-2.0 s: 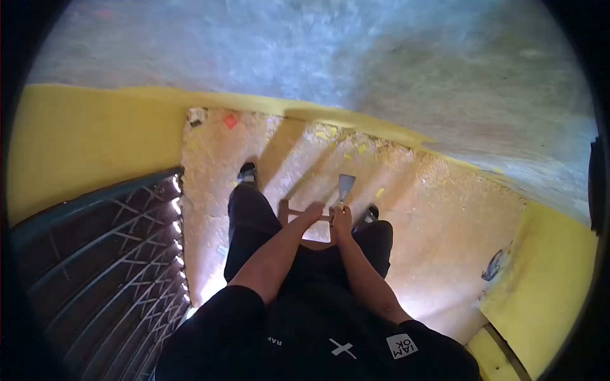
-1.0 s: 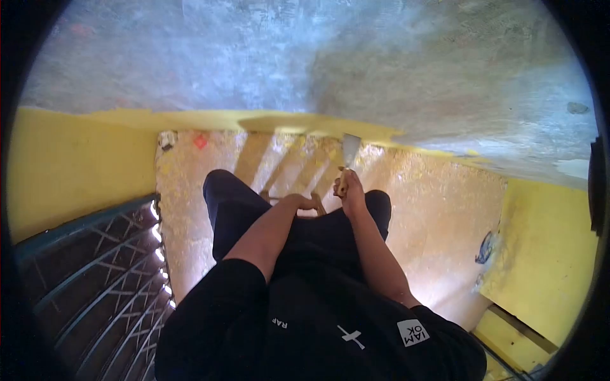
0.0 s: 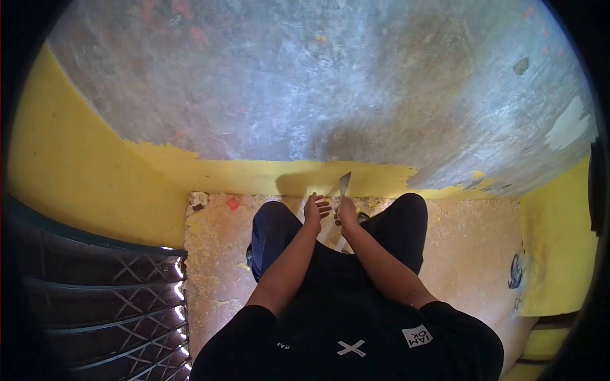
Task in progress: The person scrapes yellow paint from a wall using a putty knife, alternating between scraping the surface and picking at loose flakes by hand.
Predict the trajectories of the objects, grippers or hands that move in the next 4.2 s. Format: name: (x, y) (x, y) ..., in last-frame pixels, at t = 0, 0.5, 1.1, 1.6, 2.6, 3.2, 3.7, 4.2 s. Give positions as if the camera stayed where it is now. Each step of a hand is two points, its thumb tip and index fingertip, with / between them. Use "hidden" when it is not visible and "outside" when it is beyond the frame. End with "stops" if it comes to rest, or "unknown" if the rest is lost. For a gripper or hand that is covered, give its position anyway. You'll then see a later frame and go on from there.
putty knife with wooden handle: (343, 193) (333, 194) (374, 192) (348, 160) (347, 168) (350, 165) (336, 154) (352, 173)
left hand: (314, 192)/(323, 196) (309, 199)/(315, 202) (369, 168)/(365, 162) (351, 163)/(354, 164) (346, 167)/(349, 171) (331, 169)/(338, 173) (316, 178)/(326, 182) (335, 163)/(335, 162)
right hand: (341, 196)/(337, 198) (328, 204)/(329, 200) (373, 200)/(369, 196) (354, 169)/(348, 170) (346, 173)/(344, 174) (354, 171)/(357, 162) (341, 168)/(334, 160) (357, 177)/(353, 172)

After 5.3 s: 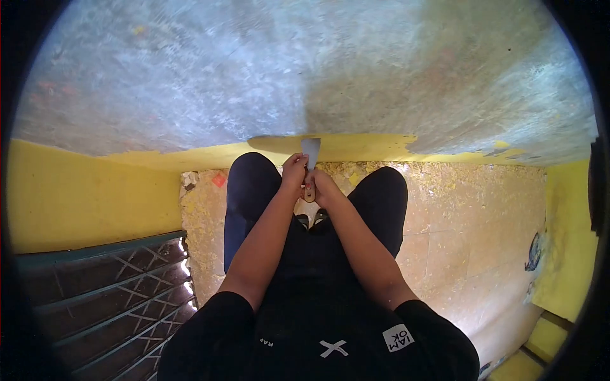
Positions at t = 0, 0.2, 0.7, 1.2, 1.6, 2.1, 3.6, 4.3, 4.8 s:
putty knife with wooden handle: (310, 168) (300, 162) (298, 159) (303, 161) (300, 160) (303, 161) (308, 170) (312, 154) (311, 155)
left hand: (307, 156)/(308, 155) (300, 159)/(300, 157) (295, 155)/(296, 149) (304, 164)/(298, 158) (309, 172)/(298, 157) (313, 175)/(305, 158) (314, 162)/(313, 159) (309, 155)/(324, 169) (317, 161)/(318, 166)
right hand: (304, 176)/(299, 175) (300, 167)/(296, 176) (297, 175)/(295, 184) (293, 168)/(298, 176) (298, 164)/(295, 172) (304, 165)/(306, 175) (305, 177)/(301, 179) (312, 157)/(310, 160) (308, 154)/(308, 163)

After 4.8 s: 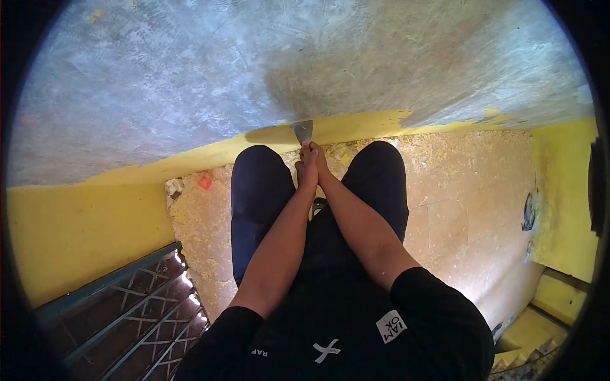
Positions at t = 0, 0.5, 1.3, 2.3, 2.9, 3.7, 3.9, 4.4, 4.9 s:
putty knife with wooden handle: (305, 142) (298, 129) (300, 153) (309, 145) (310, 145) (309, 152) (306, 146) (291, 124) (303, 150)
left hand: (314, 148)/(313, 153) (310, 135)/(304, 137) (300, 146)/(299, 146) (332, 170)/(318, 163) (332, 170)/(312, 161) (336, 176)/(321, 172) (328, 170)/(311, 165) (320, 152)/(303, 137) (331, 174)/(312, 163)
right hand: (302, 142)/(302, 151) (300, 136)/(299, 143) (297, 164)/(296, 173) (305, 148)/(309, 156) (307, 147)/(311, 156) (306, 150)/(305, 163) (302, 147)/(304, 157) (293, 126)/(293, 131) (300, 150)/(302, 164)

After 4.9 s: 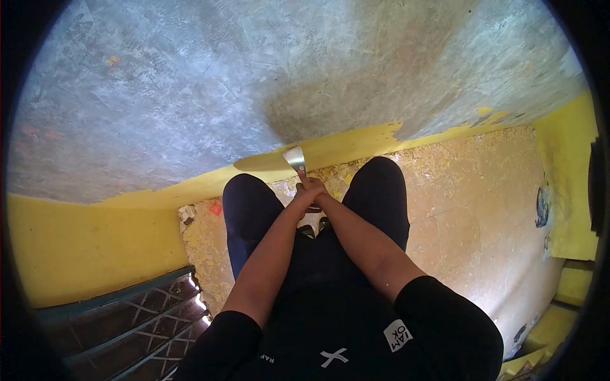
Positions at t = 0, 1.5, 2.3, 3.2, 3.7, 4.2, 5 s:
left hand: (326, 190)/(309, 182) (302, 169)/(290, 166) (303, 165)/(294, 155) (304, 167)/(295, 160) (303, 167)/(298, 163) (309, 169)/(304, 163) (311, 162)/(303, 154)
right hand: (297, 171)/(302, 184) (297, 170)/(293, 178) (297, 163)/(294, 168) (295, 164)/(291, 170) (299, 167)/(297, 171) stops

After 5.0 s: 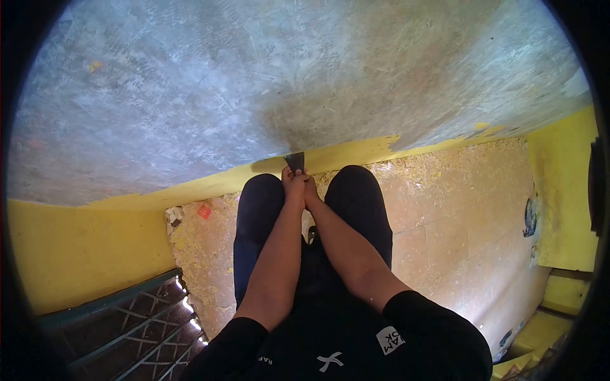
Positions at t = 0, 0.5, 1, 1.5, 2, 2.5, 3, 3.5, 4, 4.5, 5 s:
putty knife with wooden handle: (297, 170) (291, 161) (291, 175) (291, 173) (292, 174) (288, 165) (290, 184) (287, 192) (290, 184) (290, 179) (291, 168)
left hand: (306, 174)/(298, 164) (300, 167)/(292, 158) (303, 179)/(297, 177) (301, 178)/(296, 174) (308, 186)/(303, 184) (304, 169)/(294, 161) (290, 183)/(289, 187) (292, 188)/(292, 190) (295, 186)/(293, 188) (293, 182)/(291, 186) (304, 179)/(306, 178)
right hand: (295, 170)/(294, 179) (291, 160)/(289, 168) (289, 183)/(293, 175) (292, 170)/(291, 177) (290, 174)/(290, 182) (300, 172)/(293, 173) (288, 195)/(291, 194) (282, 209)/(285, 215) (286, 194)/(288, 200) (286, 191)/(287, 200) (290, 173)/(293, 175)

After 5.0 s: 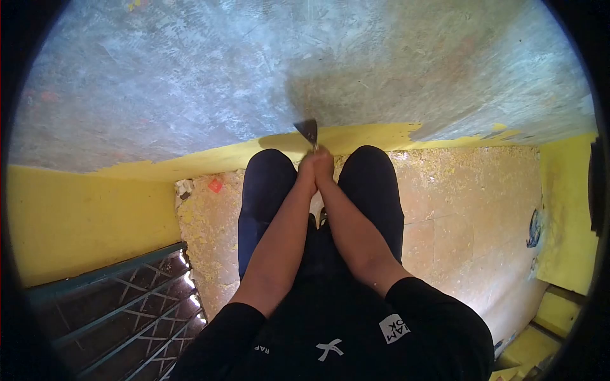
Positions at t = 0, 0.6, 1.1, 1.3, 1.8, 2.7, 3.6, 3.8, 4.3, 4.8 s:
putty knife with wooden handle: (314, 143) (311, 153) (312, 157) (312, 155) (311, 156) (311, 155) (309, 153) (311, 157) (310, 156) (304, 143)
left hand: (327, 155)/(329, 155) (315, 153)/(316, 154) (318, 154)/(314, 153) (319, 152)/(311, 152) (325, 165)/(322, 168) (323, 166)/(309, 163) (322, 175)/(303, 156) (316, 169)/(294, 160) (295, 144)/(310, 151) (253, 157)/(266, 155)
right hand: (312, 149)/(314, 152) (308, 170)/(308, 169) (303, 171)/(310, 180) (304, 171)/(311, 178) (299, 170)/(302, 177) (297, 164)/(302, 167) (288, 175)/(294, 178) (287, 173)/(293, 179) (314, 164)/(313, 151) (313, 161)/(302, 149)

